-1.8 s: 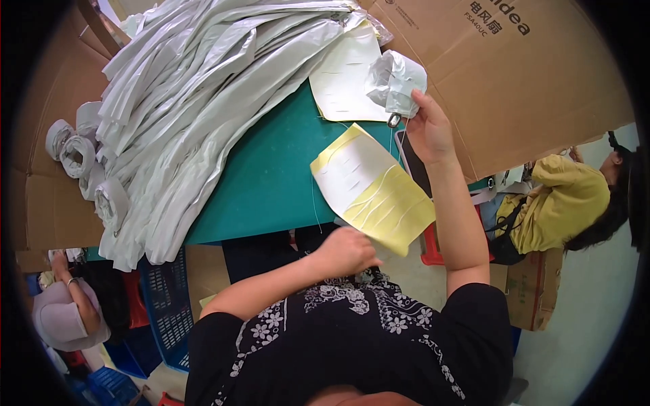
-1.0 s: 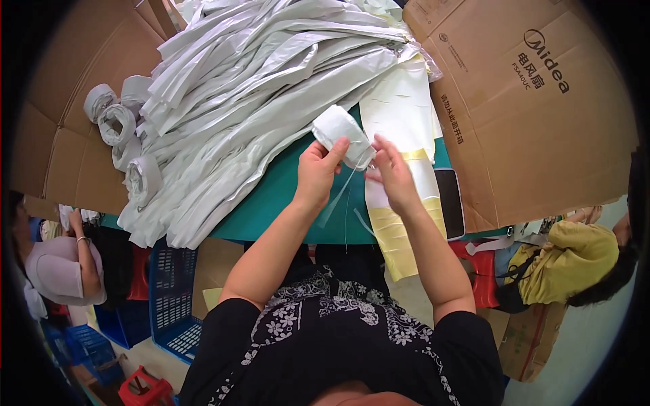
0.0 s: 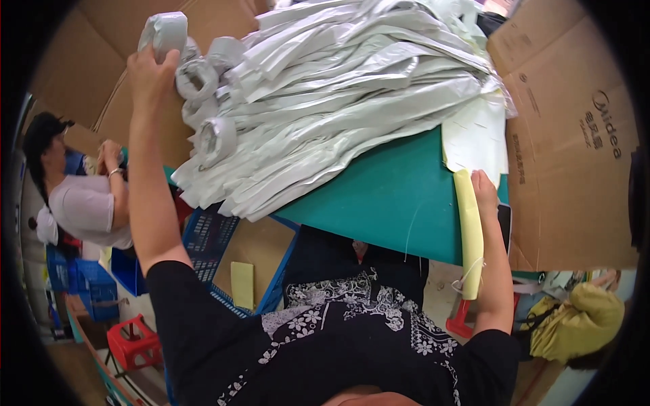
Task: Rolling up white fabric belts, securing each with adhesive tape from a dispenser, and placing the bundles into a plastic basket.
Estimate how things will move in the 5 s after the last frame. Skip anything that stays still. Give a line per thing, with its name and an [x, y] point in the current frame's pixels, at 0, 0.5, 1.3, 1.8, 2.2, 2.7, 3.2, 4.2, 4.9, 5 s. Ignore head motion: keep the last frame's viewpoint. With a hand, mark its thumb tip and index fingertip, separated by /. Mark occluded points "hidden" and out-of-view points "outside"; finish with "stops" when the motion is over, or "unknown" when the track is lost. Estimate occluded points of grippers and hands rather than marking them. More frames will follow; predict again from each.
white wrapped belt: [165, 36] [219, 39] stops
white wrapped belt: hidden hidden hidden hidden [369, 129] [385, 125] [423, 101] [428, 141] stops
yellow sheet of adhesive strips: [468, 231] [459, 236] [464, 237] [494, 182] stops
left hand: [172, 53]/[159, 48] [213, 36]/[213, 28] [464, 191]/[455, 190] [493, 136]/[480, 120] [309, 144]/[301, 137] [310, 162]/[313, 153] [386, 171]/[373, 142] [379, 215]/[382, 212] [383, 202]/[380, 195] [383, 200]/[379, 193]
right hand: [474, 172]/[474, 180] [490, 175]/[483, 184] [528, 158]/[535, 158] [523, 115]/[531, 105] [411, 136]/[412, 139] [461, 80]/[451, 77] [485, 27]/[477, 43] [436, 122]/[427, 125] stops

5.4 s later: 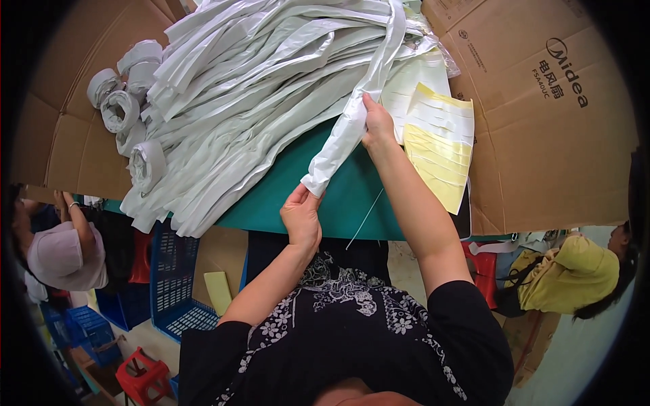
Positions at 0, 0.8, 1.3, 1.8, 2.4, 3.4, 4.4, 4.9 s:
white wrapped belt: [354, 112] [363, 106] [366, 118] [376, 123] [356, 157] [373, 163] [375, 173] [375, 175]
left hand: [317, 185]/[314, 178] [321, 215]/[330, 220] [331, 225]/[331, 211] [352, 213]/[357, 207] [351, 167]/[357, 178] [361, 193]/[358, 194] [363, 197]/[362, 191] [363, 216]/[366, 182]
right hand: [366, 94]/[356, 94] [386, 71]/[367, 74] [355, 161]/[349, 158] [365, 161]/[359, 153] [362, 193]/[353, 175] [371, 183]/[365, 162] [374, 181]/[366, 156] [377, 171]/[359, 164]

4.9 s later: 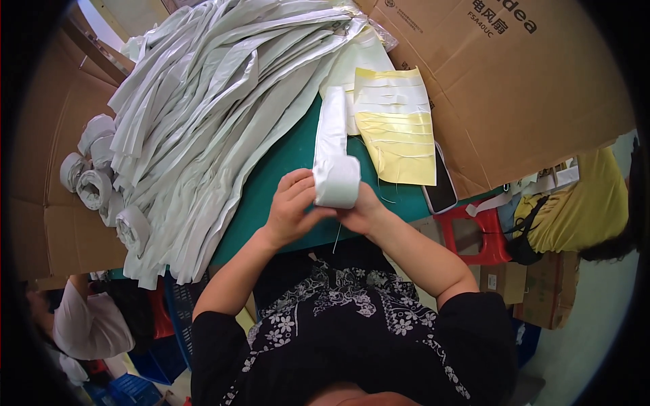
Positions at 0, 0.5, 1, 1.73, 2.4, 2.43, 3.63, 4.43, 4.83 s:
white wrapped belt: [335, 175] [332, 199] [329, 206] [411, 143] [390, 140] [390, 141] [318, 171] [310, 173] [296, 183]
white adhesive strip: hidden hidden hidden hidden hidden hidden [302, 190] [295, 193] [280, 204]
left hand: [335, 219]/[326, 185] [323, 197]/[332, 204] [334, 230]/[335, 215] [384, 112]/[386, 111] [386, 106]/[383, 103] [386, 106]/[384, 104] [316, 185]/[302, 198] [298, 203]/[301, 191] [285, 216]/[301, 192]
right hand: [337, 170]/[319, 168] [335, 197]/[324, 167] [346, 197]/[343, 168] [404, 172]/[414, 160] [387, 169]/[392, 156] [386, 168]/[391, 156] [321, 189]/[326, 178] [308, 207]/[310, 187] [308, 220]/[305, 206]

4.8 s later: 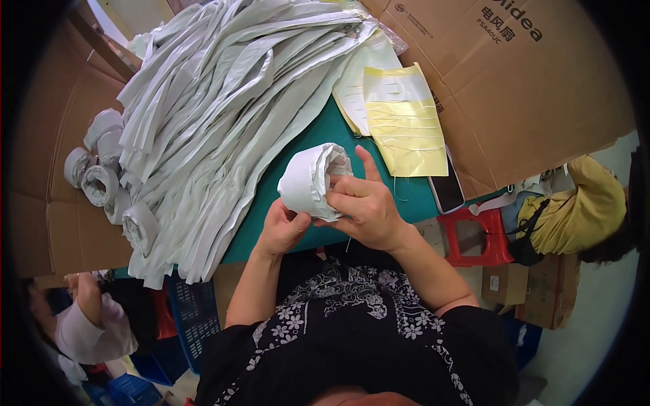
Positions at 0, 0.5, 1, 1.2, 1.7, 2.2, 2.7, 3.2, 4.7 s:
white wrapped belt: [315, 181] [312, 177] [305, 180] [298, 184] [320, 160] [322, 177] [326, 191] [329, 207] [118, 118]
white adhesive strip: [299, 201] [312, 180] [305, 187] [305, 191] [326, 181] [318, 171] [330, 202] [323, 224] hidden
left hand: [305, 213]/[319, 190] [291, 210]/[308, 172] [293, 214]/[300, 170] [289, 221]/[299, 176] [291, 197]/[266, 168] [319, 200]/[318, 184] [321, 209]/[326, 207] [318, 237]/[321, 220] [112, 114]/[105, 112]
right hand: [326, 217]/[325, 203] [310, 219]/[332, 174] [303, 222]/[316, 186] [299, 225]/[301, 189] [319, 198]/[318, 180] [328, 212]/[318, 186] [333, 191]/[326, 187] [328, 194]/[322, 202] [383, 152]/[378, 153]

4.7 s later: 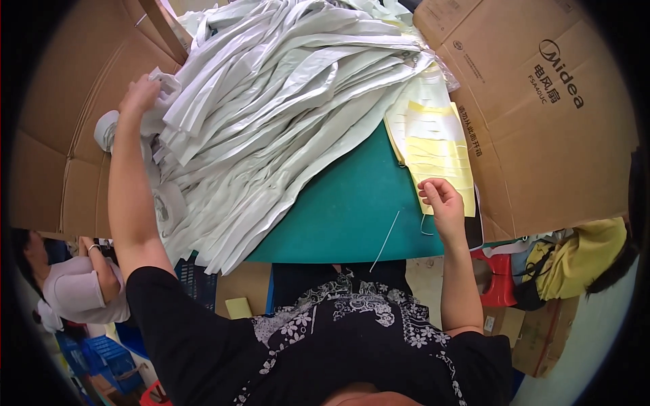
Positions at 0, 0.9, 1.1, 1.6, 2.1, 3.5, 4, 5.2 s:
white wrapped belt: [330, 154] [346, 191] [341, 206] [324, 219] [329, 224] [330, 260] [343, 249] [370, 235]
left hand: [158, 85]/[150, 80] [293, 242]/[305, 227] [310, 278]/[326, 275] [301, 269]/[299, 266] [304, 291]/[311, 283] [339, 298]/[343, 280] [341, 276]/[347, 275] [354, 267]/[357, 260]
right hand: [426, 186]/[420, 185] [340, 196]/[332, 201] [335, 208]/[325, 209] [336, 218]/[319, 210] [327, 216]/[324, 216] [349, 209]/[327, 215] [344, 215]/[330, 210] [367, 231]/[362, 207]

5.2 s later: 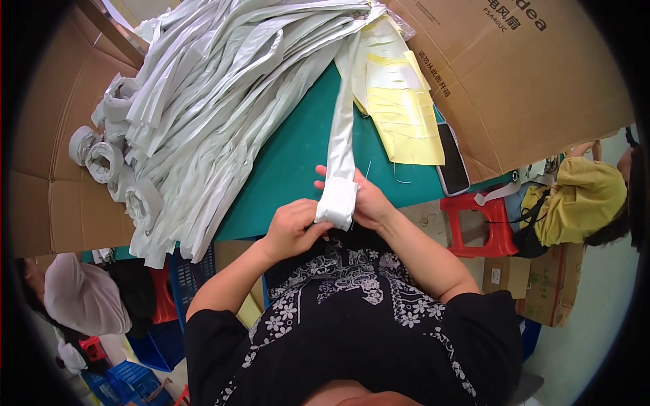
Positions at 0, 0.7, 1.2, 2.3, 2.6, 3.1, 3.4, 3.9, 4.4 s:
white wrapped belt: [338, 188] [331, 181] [333, 181] [345, 199] [350, 188] [362, 180] [379, 164] [440, 111] [426, 118]
left hand: [329, 225]/[330, 217] [336, 223]/[329, 193] [335, 217]/[331, 201] [319, 205]/[345, 205] [352, 222]/[351, 199] [360, 217]/[361, 187] [372, 204]/[384, 176] [401, 91]/[402, 86] [385, 52]/[384, 53]
right hand: [336, 186]/[328, 163] [329, 193]/[314, 189] [347, 191]/[329, 158] [343, 192]/[337, 183] [354, 166]/[361, 150] [372, 193]/[366, 175] [386, 181]/[393, 154] [461, 117]/[443, 104] [442, 119]/[427, 111]

